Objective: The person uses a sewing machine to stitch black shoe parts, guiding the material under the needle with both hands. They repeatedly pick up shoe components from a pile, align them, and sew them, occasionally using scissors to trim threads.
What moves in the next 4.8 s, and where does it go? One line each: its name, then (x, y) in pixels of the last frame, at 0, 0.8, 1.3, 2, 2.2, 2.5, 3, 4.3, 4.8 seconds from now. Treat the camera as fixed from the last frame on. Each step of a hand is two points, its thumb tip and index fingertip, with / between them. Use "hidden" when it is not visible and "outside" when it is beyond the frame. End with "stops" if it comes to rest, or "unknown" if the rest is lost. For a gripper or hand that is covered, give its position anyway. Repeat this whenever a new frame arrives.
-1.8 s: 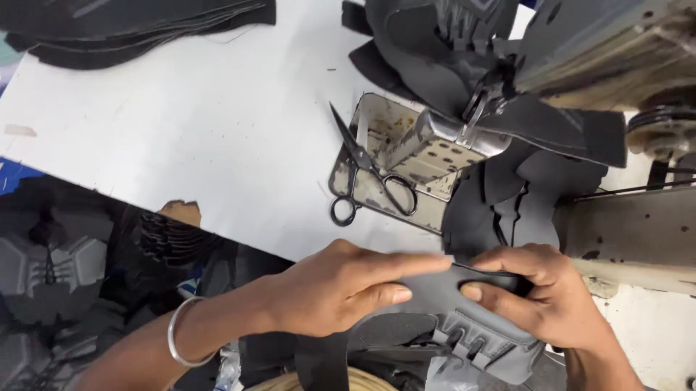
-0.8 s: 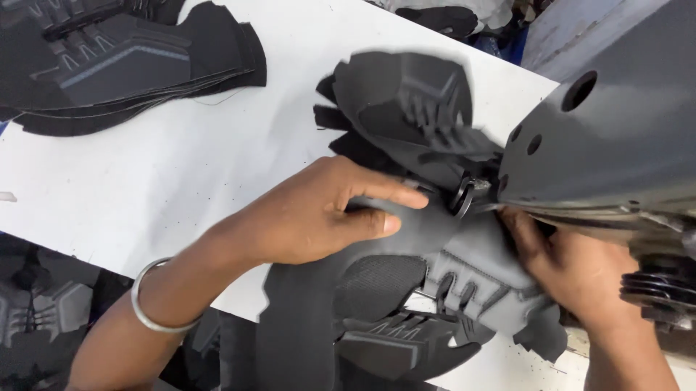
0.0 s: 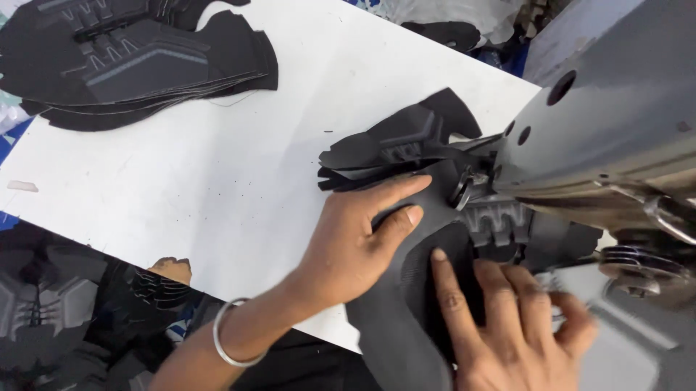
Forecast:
black scissors: (361, 225) (361, 225) (330, 269) (372, 220) (382, 236) (377, 207) stops
black shoe upper with toe cap: (462, 244) (475, 213) (464, 208) stops
black shoe upper with toe cap: (397, 141) (397, 141) (350, 153) (309, 165) (182, 228) outside outside (349, 369) (342, 369)
left hand: (420, 213)/(429, 181) (426, 238)/(430, 207) (328, 220)/(318, 186) (305, 231)/(301, 224) (178, 307)/(106, 232) outside (322, 355)/(337, 320) (345, 324)/(343, 316) (336, 361)/(350, 327)
right hand: (464, 313)/(452, 250) (532, 282)/(472, 242) (319, 283)/(362, 248) (341, 246)/(357, 219) (366, 273)/(386, 241) (369, 388)/(363, 341) (440, 343)/(427, 304) (372, 312)/(370, 316) (367, 330)/(372, 322)

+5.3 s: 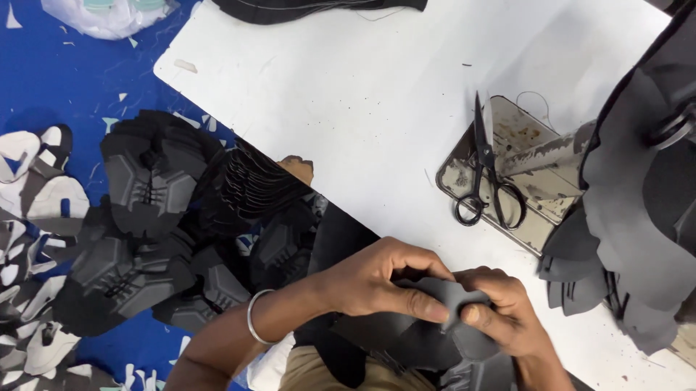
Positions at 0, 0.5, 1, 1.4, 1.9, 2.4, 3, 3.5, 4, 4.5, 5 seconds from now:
black shoe upper with toe cap: (435, 337) (449, 343) (455, 353) (453, 361) (443, 315) (436, 314) (424, 305) (435, 309) (433, 312) (431, 301) (426, 310)
left hand: (440, 315)/(455, 299) (445, 342)/(429, 326) (424, 375)/(433, 362) (435, 378)/(437, 342) (469, 246)/(473, 256) (450, 253)/(459, 257) (434, 223)/(439, 238) (435, 227)/(435, 243) (441, 238)/(415, 262) (439, 216)/(442, 233) (464, 256)/(460, 256)
right hand: (468, 313)/(463, 313) (477, 349)/(472, 334) (463, 383)/(472, 371) (465, 389)/(469, 357) (508, 259)/(486, 253) (493, 254)/(478, 254) (507, 250)/(500, 244) (536, 265)/(513, 254) (516, 280)/(496, 250) (513, 256)/(496, 236) (517, 268)/(497, 248)

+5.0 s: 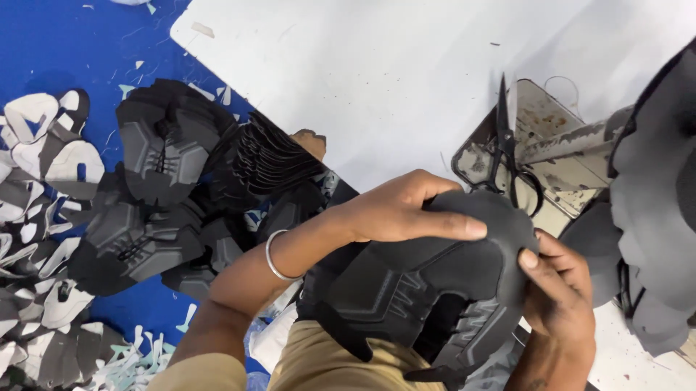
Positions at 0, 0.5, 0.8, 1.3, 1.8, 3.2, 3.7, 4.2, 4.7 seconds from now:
black shoe upper with toe cap: (658, 174) (658, 174) (658, 174) (658, 174) (640, 190) (652, 182) (649, 187) (657, 189) (665, 189)
black shoe upper with toe cap: (430, 288) (434, 295) (444, 298) outside outside stops
left hand: (475, 233)/(470, 235) (477, 230)/(481, 224) (467, 244)/(443, 221) (439, 50)/outside (656, 168)/(659, 111) (657, 188)/(671, 153) (676, 175)/(695, 136) (660, 213)/(666, 176) (669, 199)/(666, 169)
right hand: (528, 254)/(509, 232) (506, 248)/(492, 232) (476, 260)/(477, 258) outside (646, 265)/outside outside/(674, 200) outside/(691, 194) outside outside

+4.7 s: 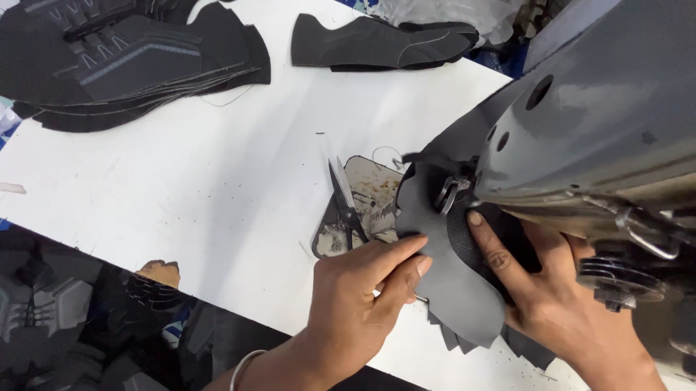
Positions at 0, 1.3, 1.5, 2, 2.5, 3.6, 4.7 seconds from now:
black shoe upper with toe cap: (473, 223) (468, 232) (469, 232) (476, 234) (476, 235) (482, 261) (489, 263)
left hand: (425, 261)/(422, 236) (421, 251)/(420, 239) (414, 249)/(417, 237) (416, 252)/(418, 238) (414, 253)/(420, 234) (393, 235)/(421, 220) (410, 248)/(406, 213)
right hand: (499, 283)/(474, 226) (487, 328)/(494, 238) (457, 317)/(481, 232) (449, 312)/(479, 230) (413, 309)/(475, 233) (438, 291)/(473, 240) (461, 307)/(482, 272)

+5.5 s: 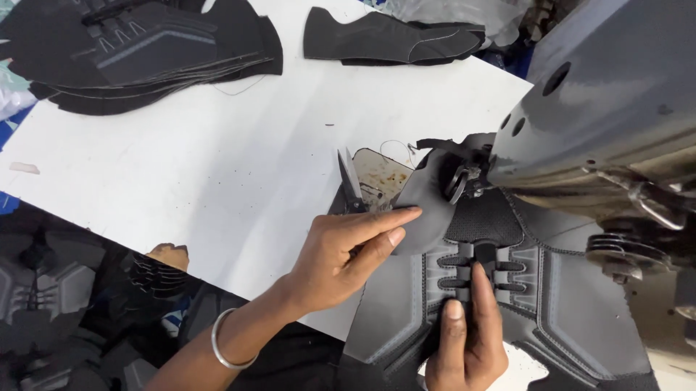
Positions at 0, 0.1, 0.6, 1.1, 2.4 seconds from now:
black shoe upper with toe cap: (484, 255) (485, 253) (497, 233) (477, 210) (449, 122)
left hand: (399, 235)/(415, 209) (396, 233)/(415, 206) (420, 202)/(433, 177) (419, 185)/(430, 129) (391, 150)/(387, 113)
right hand: (455, 302)/(479, 270) (454, 302)/(477, 270) (480, 276)/(500, 242) (503, 268)/(552, 213) (521, 242)/(575, 246)

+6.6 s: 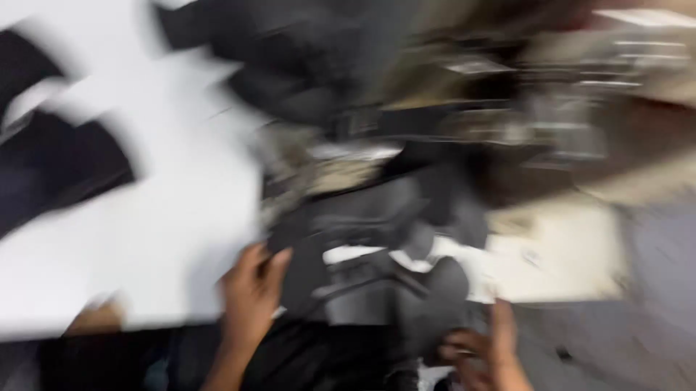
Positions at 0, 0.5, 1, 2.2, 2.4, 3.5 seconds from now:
black shoe upper: (348, 250) (365, 219) (342, 231) (332, 292) (337, 300) (378, 338)
curved gray toe cap piece: (435, 304) (354, 251) (285, 244) (303, 294) (310, 316) (327, 300)
left hand: (286, 257)/(274, 254) (282, 247)/(292, 235) (241, 253)/(278, 243) (273, 317)/(272, 304) (268, 339)/(271, 322) (297, 315)/(310, 290)

